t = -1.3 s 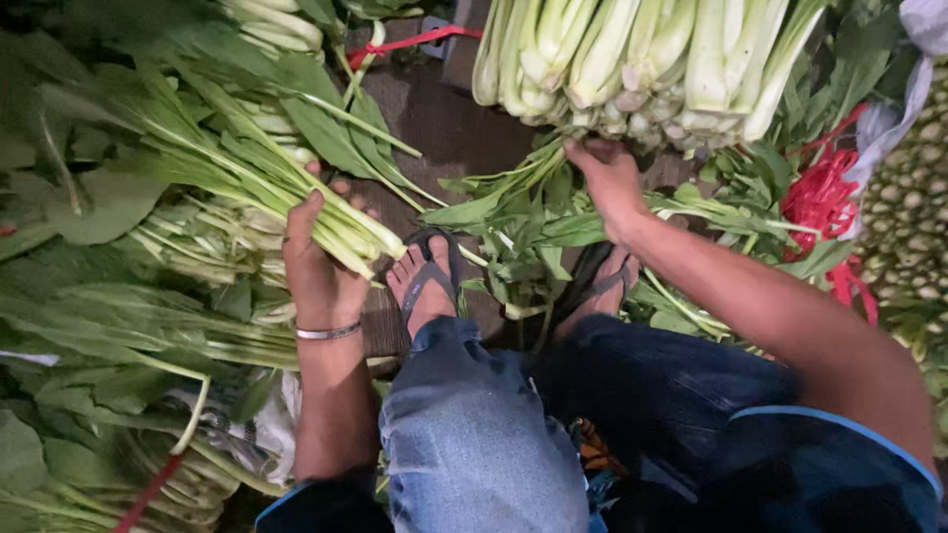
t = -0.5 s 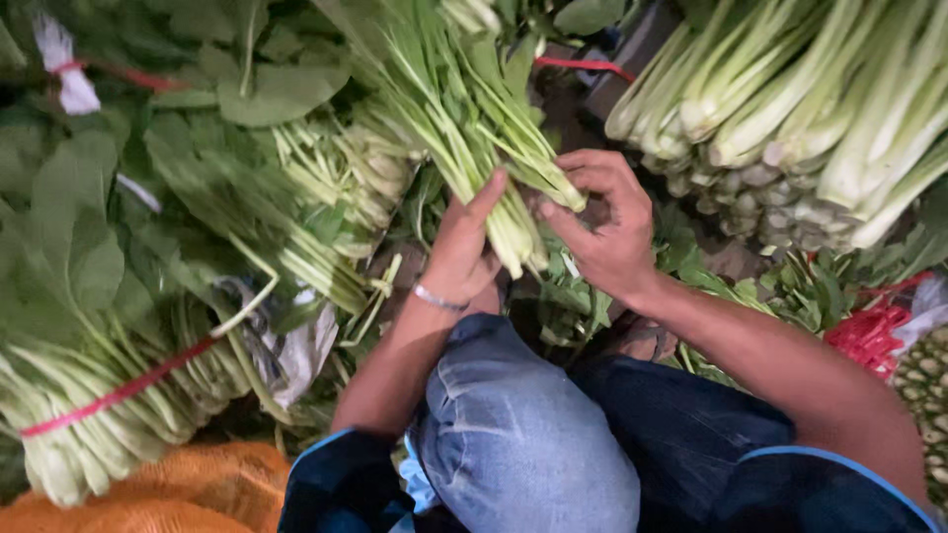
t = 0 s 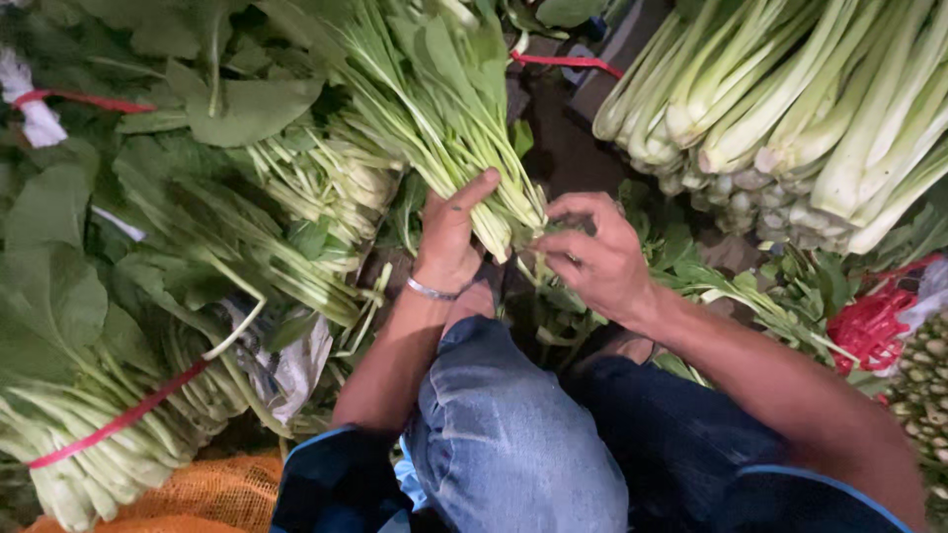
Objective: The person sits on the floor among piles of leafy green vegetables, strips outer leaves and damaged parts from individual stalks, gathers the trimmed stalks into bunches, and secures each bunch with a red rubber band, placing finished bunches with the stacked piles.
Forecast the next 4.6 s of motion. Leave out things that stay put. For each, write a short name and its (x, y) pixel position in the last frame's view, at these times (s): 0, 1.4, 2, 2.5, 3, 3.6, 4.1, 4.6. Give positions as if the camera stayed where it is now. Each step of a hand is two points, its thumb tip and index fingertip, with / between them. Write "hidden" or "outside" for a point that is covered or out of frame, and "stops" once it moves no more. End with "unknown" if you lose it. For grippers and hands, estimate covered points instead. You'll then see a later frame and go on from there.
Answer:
bunch of thin leafy green stalks: (437, 118) (444, 123) (422, 140) (454, 141) (443, 134) (472, 139) (439, 137) (413, 124)
small leafy green sprig: (496, 155) (510, 150) (501, 130) (501, 147) (491, 141) (521, 159) hidden hidden
left hand: (497, 178)/(486, 148) (505, 187)/(486, 148) (492, 184)/(486, 166) (509, 188)/(503, 166) (513, 183)/(499, 160) (520, 182)/(504, 151) (496, 179)/(483, 155) (461, 156)/(449, 128)
right hand: (548, 254)/(544, 243) (530, 223)/(532, 170) (546, 174)/(547, 165) (528, 206)/(536, 192) (538, 211)/(541, 191) (560, 256)/(549, 244) (525, 227)/(525, 202) (534, 237)/(530, 218)

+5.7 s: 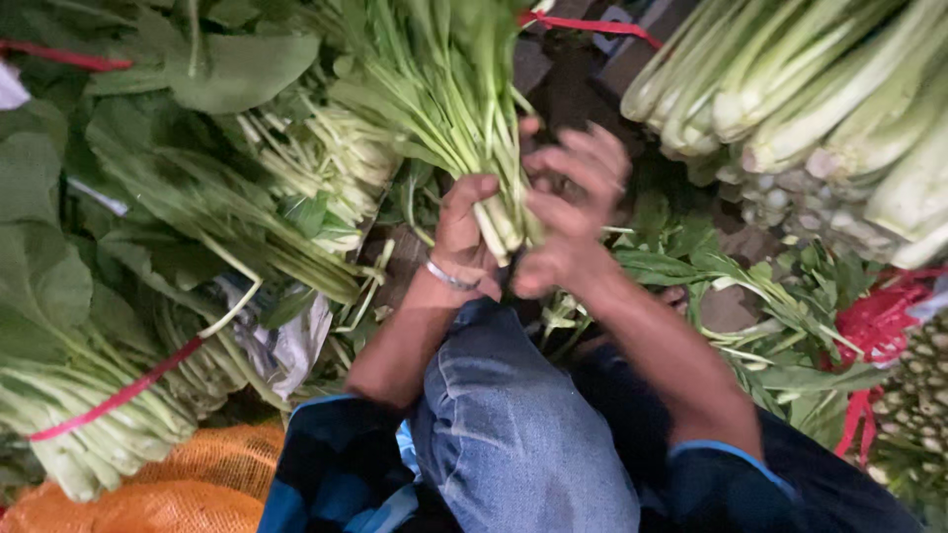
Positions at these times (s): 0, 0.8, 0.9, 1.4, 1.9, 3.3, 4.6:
bunch of thin leafy green stalks: (452, 111) (360, 71) (378, 96) (857, 146) outside outside outside
left hand: (470, 173)/(507, 118) (345, 184)/(383, 184) (406, 179)/(442, 137) (777, 285)/(785, 193) unknown
right hand: (527, 295)/(533, 194) (391, 224)/(422, 188) (439, 223)/(481, 153) (722, 358)/(845, 206) (945, 207)/outside outside outside

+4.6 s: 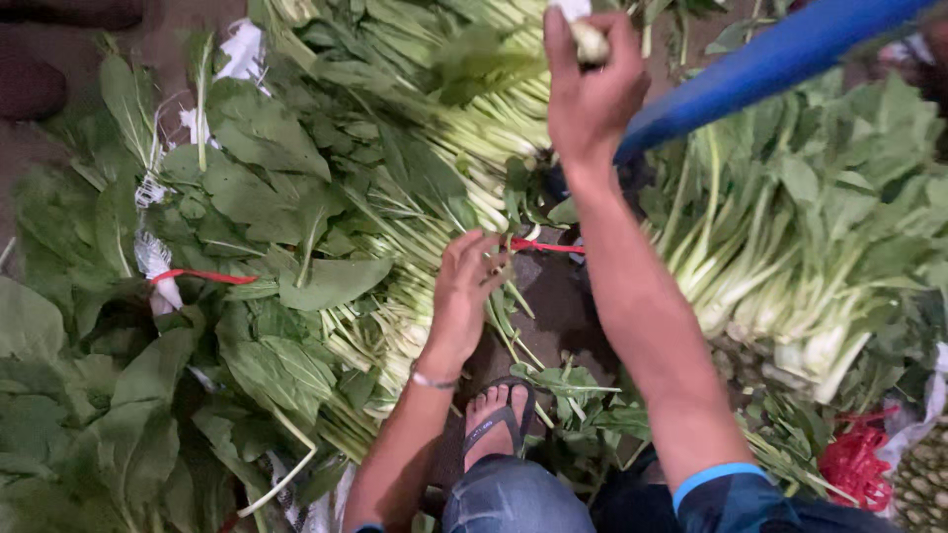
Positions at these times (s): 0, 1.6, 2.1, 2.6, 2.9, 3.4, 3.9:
single mustard green plant: (511, 56) (917, 422) outside (868, 317) (833, 299) (768, 263) hidden
left hand: (469, 256)/(481, 243) outside/(944, 371) (788, 425)/(782, 377) (812, 257)/(816, 207) (784, 218)/(778, 175) (725, 283)/(727, 221) (471, 278)/(500, 234)
right hand: (554, 25)/(581, 35) outside outside unknown

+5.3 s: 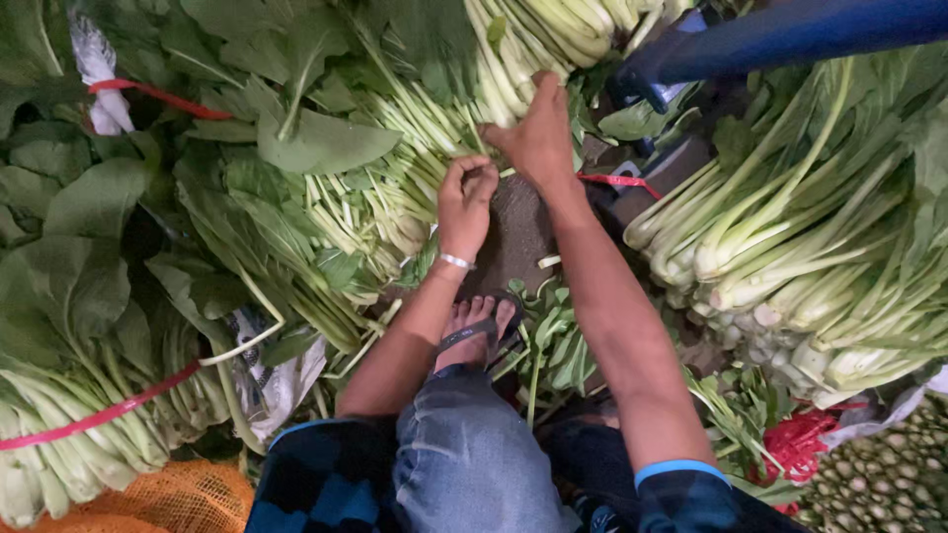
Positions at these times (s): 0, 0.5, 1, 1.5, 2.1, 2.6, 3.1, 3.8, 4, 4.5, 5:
bunch of long pale green stalks: (496, 52) (517, 20) hidden hidden (461, 189) (462, 207) (468, 212) (478, 182) (478, 178) (488, 189) (488, 180)
left hand: (491, 173)/(486, 166) (444, 54)/(378, 25) (295, 87)/(287, 71) (394, 228)/(437, 168) (429, 230)/(499, 197) (432, 243)/(503, 211) (427, 244)/(498, 209) (501, 250)/(496, 222) (494, 247)/(492, 227) (517, 259)/(508, 233) (507, 255)/(505, 244)
right hand: (491, 128)/(543, 75) (526, 64)/outside unknown

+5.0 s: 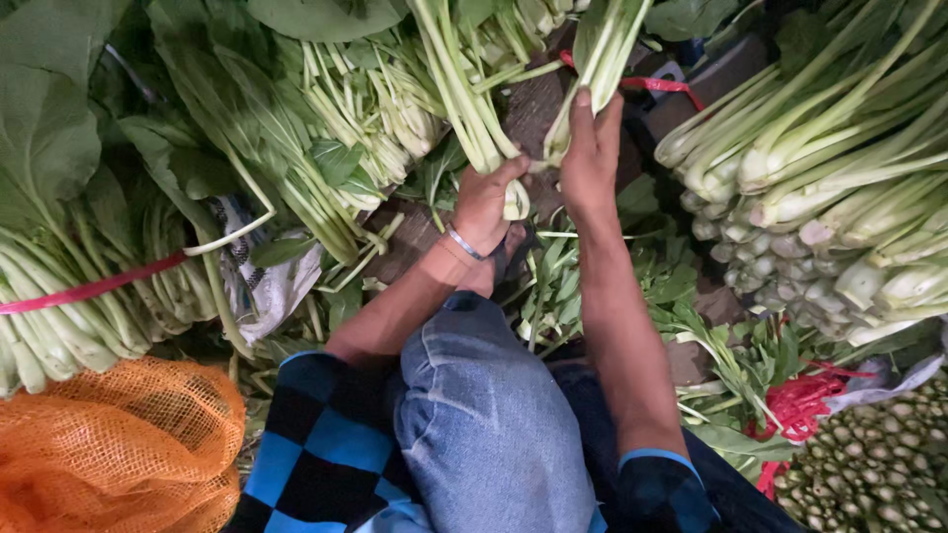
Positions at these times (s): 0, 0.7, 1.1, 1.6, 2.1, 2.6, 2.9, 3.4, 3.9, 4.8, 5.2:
bunch of long pale green stalks: (511, 74) (476, 86) (462, 102) (467, 96) (463, 86) (464, 66) (474, 66) outside outside outside outside
single long-stemmed green leaf: hidden hidden hidden (552, 91) (620, 175) stops
left hand: (524, 167)/(522, 157) (445, 148)/(493, 135) (438, 157)/(496, 125) (502, 164)/(527, 134) (441, 125)/(508, 113) (417, 108)/(463, 99) (438, 102)/(481, 91) outside/(917, 524) unknown
right hand: (590, 92)/(595, 73) (479, 189)/(509, 136) (496, 206)/(510, 186) (553, 170)/(555, 168) (575, 287)/(604, 250) (441, 194)/(492, 129) (441, 167)/(464, 104) outside outside (865, 287)/(888, 267) (789, 361)/(802, 347)

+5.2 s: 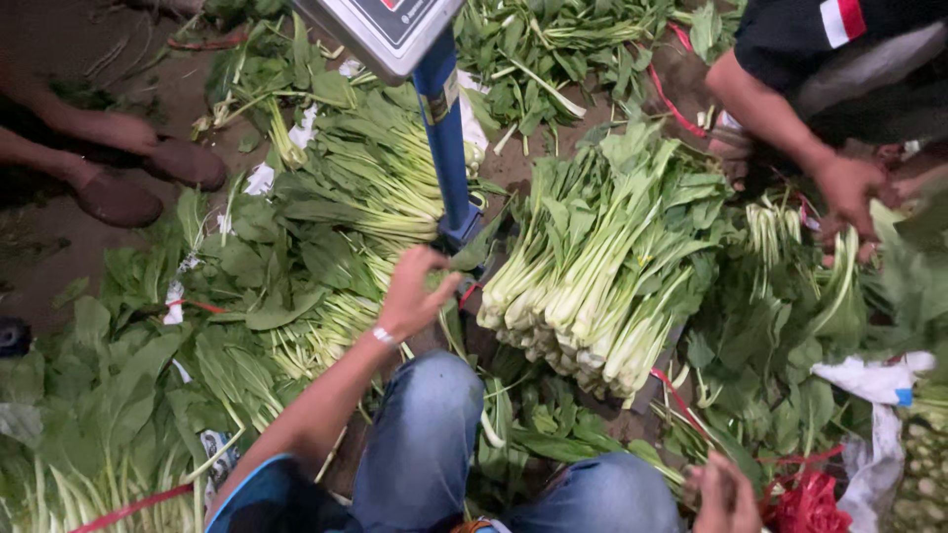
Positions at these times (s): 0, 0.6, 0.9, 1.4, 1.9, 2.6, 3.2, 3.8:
red plastic tie strip: (468, 293) (468, 293) (468, 293) (681, 399) (662, 365) (754, 391) (630, 315) (645, 312)
left hand: (457, 281)/(445, 269) (398, 314)/(397, 313) (420, 314)/(421, 316) (455, 334)/(452, 321) (472, 329)/(467, 309) (431, 326)/(421, 319) (393, 282)/(392, 274) (448, 283)/(449, 279)
right hand: (703, 457)/(710, 441) (716, 469)/(686, 446) (675, 445)/(660, 435) (703, 413)/(671, 400) (831, 420)/(824, 415) unknown

